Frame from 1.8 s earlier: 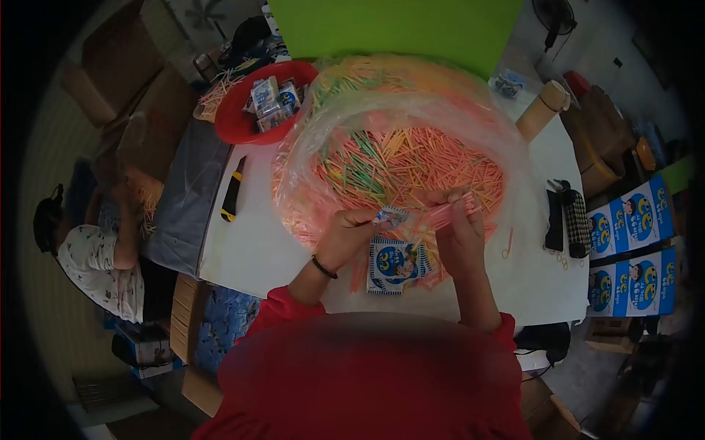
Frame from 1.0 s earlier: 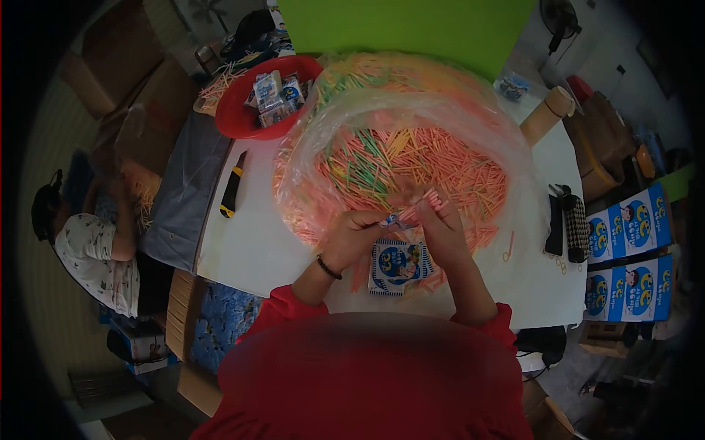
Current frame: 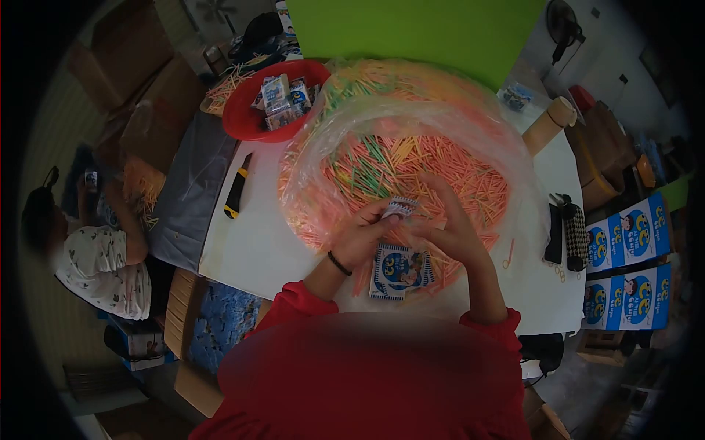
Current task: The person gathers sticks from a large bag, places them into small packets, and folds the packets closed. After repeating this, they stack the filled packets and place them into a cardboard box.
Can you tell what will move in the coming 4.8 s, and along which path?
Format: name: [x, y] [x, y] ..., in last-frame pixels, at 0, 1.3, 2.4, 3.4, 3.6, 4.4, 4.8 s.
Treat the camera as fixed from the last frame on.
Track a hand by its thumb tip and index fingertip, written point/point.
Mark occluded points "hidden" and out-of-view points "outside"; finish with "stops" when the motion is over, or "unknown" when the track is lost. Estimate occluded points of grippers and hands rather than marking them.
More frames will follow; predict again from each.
small blue and white packet: [400, 209] [292, 249] stops
small blue and white packet: hidden [387, 263] [381, 207] [385, 215] [393, 202] [390, 203] [382, 209]
bunch of pink and yellow sticks: hidden [441, 155] [450, 183] [472, 189] [432, 199] [465, 202] [464, 207]
left hand: [398, 221]/[406, 207] [388, 263]/[372, 247] [363, 201]/[367, 191] [382, 206]/[377, 183] [398, 196]/[395, 175] [375, 198]/[387, 195] [382, 203]/[384, 194]
right hand: [414, 225]/[421, 181] [431, 162]/[430, 155] [455, 186]/[450, 184] [468, 186]/[466, 181] [432, 200]/[425, 199] [453, 207]/[450, 199] [458, 208]/[456, 203]

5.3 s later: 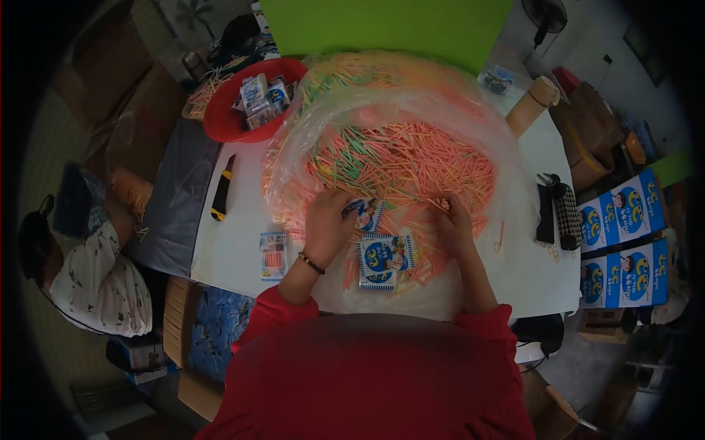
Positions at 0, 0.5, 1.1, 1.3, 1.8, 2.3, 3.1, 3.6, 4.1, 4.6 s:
small blue and white packet: [362, 213] [371, 213] [373, 220] [383, 221] [380, 223] [308, 248] [263, 266] stops
small blue and white packet: hidden hidden hidden hidden hidden [369, 264] [376, 264] [382, 254] [368, 214] [377, 220]
bunch of pink and yellow sticks: [441, 203] [443, 204] [421, 219] [432, 213] [393, 215] hidden hidden hidden hidden hidden
left hand: [350, 210]/[350, 200] [362, 209]/[365, 196] [368, 217]/[374, 215] [374, 226]/[380, 221] [379, 229]/[387, 221] [313, 244]/[310, 227] [382, 257]/[374, 236] [379, 242]/[371, 232] [361, 211]/[370, 205] [367, 212]/[378, 208]
right hand: [436, 207]/[435, 198] [439, 206]/[438, 204] [418, 212]/[405, 215] [440, 200]/[424, 198] [386, 219]/[375, 205] [473, 181]/[463, 179] [424, 185]/[432, 171] [421, 200]/[420, 189] [429, 196]/[427, 189] [428, 194]/[421, 193]

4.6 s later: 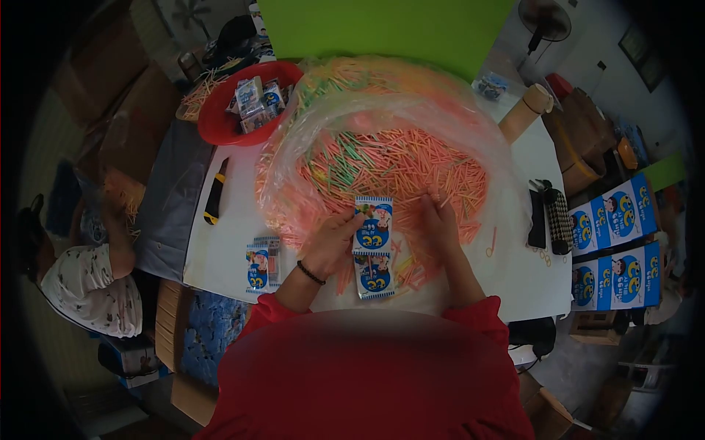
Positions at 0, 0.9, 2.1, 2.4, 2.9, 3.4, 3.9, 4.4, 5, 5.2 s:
small blue and white packet: [372, 224] [381, 225] [370, 206] [368, 213] [372, 214] [380, 218] [376, 216] [387, 211] [287, 259] [265, 260]
bunch of pink and yellow sticks: [430, 201] [425, 198] [442, 180] [407, 196] [427, 192] [418, 194] [382, 204] hidden hidden hidden
left hand: [362, 216]/[373, 212] [376, 229]/[381, 222] [361, 203]/[370, 193] [377, 217]/[370, 192] [380, 222]/[372, 185] [386, 227]/[386, 191] [384, 225]/[385, 195] [388, 215]/[384, 178] [293, 255]/[284, 236] [268, 256]/[254, 235]
right hand: [422, 198]/[416, 198] [435, 192]/[423, 196] [440, 181]/[445, 171] [401, 203]/[412, 197] [425, 191]/[423, 196] [412, 198]/[411, 192] [383, 218]/[386, 200] [399, 206]/[402, 200] [457, 224]/[459, 208] [461, 225]/[461, 215]

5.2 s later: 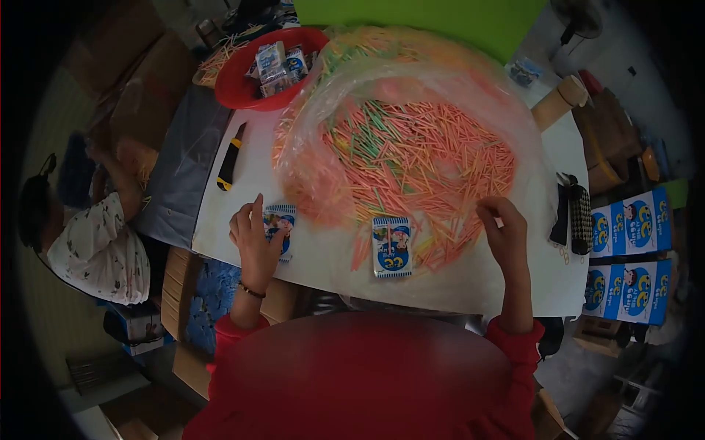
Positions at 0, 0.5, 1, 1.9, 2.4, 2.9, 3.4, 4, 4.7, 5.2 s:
small blue and white packet: [391, 246] [392, 242] [393, 241] [384, 190] [404, 205] [397, 204] [402, 212] [403, 207] [273, 233] [269, 236]
bunch of pink and yellow sticks: hidden hidden [447, 193] [466, 175] [445, 189] [455, 174] [455, 187] [412, 194] hidden hidden
left hand: [283, 225]/[268, 202] [384, 240]/[366, 234] [388, 235]/[371, 230] [374, 181]/[389, 179] [402, 211]/[410, 208] [395, 204]/[405, 206] [392, 216]/[399, 215] [397, 216]/[407, 205] [273, 223]/[262, 195] [393, 236]/[374, 227]
right hand: [488, 208]/[489, 197] [440, 205]/[435, 192] [440, 193]/[437, 183] [475, 171]/[466, 165] [451, 178]/[440, 176] [436, 175]/[428, 173] [454, 180]/[447, 181] [403, 207]/[396, 179] [488, 230]/[485, 215] [471, 211]/[467, 196]

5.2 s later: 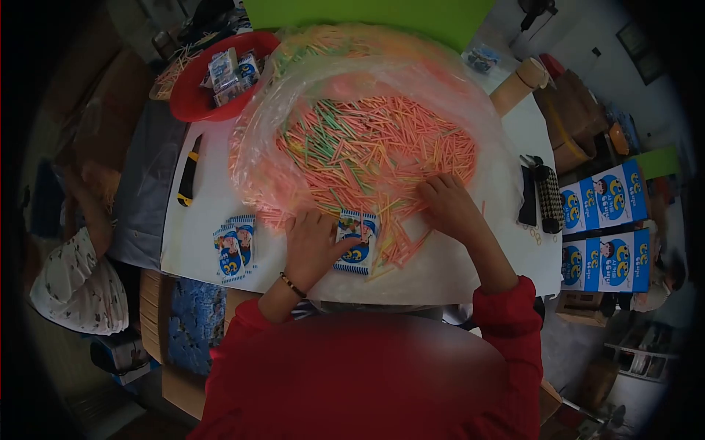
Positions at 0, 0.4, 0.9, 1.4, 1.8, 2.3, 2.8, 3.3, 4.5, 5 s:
small blue and white packet: [355, 242] [350, 237] [354, 227] [341, 196] [344, 197] [362, 200] [354, 199] [245, 235] [220, 254] [220, 254]
small blue and white packet: hidden hidden hidden [356, 237] [356, 237] [356, 237] [356, 237] [356, 237] [355, 231] [331, 202]
bunch of pink and yellow sticks: hidden [422, 174] [414, 173] [415, 163] [425, 145] [406, 170] hidden hidden hidden hidden
bunch of pink and yellow sticks: hidden hidden hidden hidden hidden hidden hidden hidden [457, 129] [418, 159]
left hand: [352, 240]/[332, 232] [342, 231]/[329, 225] [345, 214]/[347, 196] [332, 191]/[343, 188] [337, 194]/[347, 193] [357, 208]/[362, 202] [349, 207]/[358, 189] [258, 236]/[249, 220] [348, 232]/[333, 220] [319, 198]/[330, 199]
right hand: [431, 205]/[425, 191] [428, 186]/[425, 176] [409, 175]/[406, 170] [403, 163]/[403, 154] [421, 148]/[419, 142] [403, 166]/[394, 164] [351, 214]/[348, 165] [468, 172]/[463, 161] [445, 135]/[441, 129] [414, 161]/[409, 151]

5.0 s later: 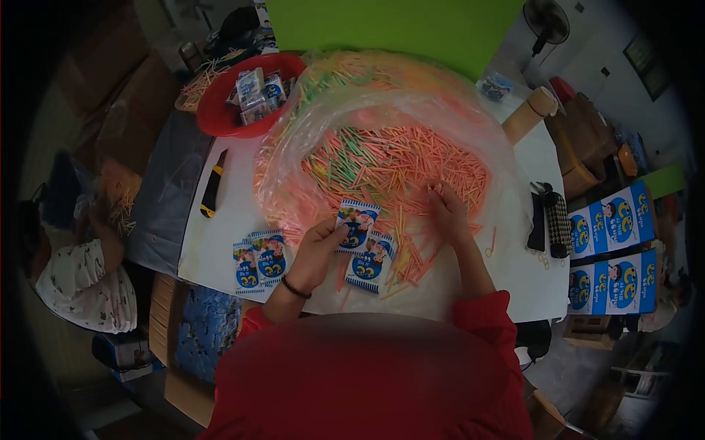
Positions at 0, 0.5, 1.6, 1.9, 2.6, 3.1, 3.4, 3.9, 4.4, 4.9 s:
small blue and white packet: [356, 227] [369, 233] [360, 229] [365, 237] [360, 232] [360, 232] [361, 231] [288, 251] [267, 248] [271, 259]
bunch of pink and yellow sticks: [436, 189] [417, 208] [421, 196] [403, 215] [419, 197] [383, 216] [373, 220] hidden hidden hidden
left hand: [345, 223]/[354, 224] [360, 238]/[367, 235] [350, 238]/[356, 231] [359, 241]/[366, 240] [352, 240]/[358, 232] [356, 240]/[364, 235] [359, 241]/[367, 232] [304, 257]/[294, 244] [326, 259]/[311, 245] [363, 255]/[348, 247]
right hand: [433, 190]/[428, 181] [425, 195]/[415, 194] [410, 198]/[406, 193] [405, 206]/[394, 208] [403, 198]/[398, 197] [377, 217]/[370, 211] [365, 234]/[357, 216] [457, 203]/[456, 188] [473, 152]/[469, 145] [466, 170]/[462, 164]

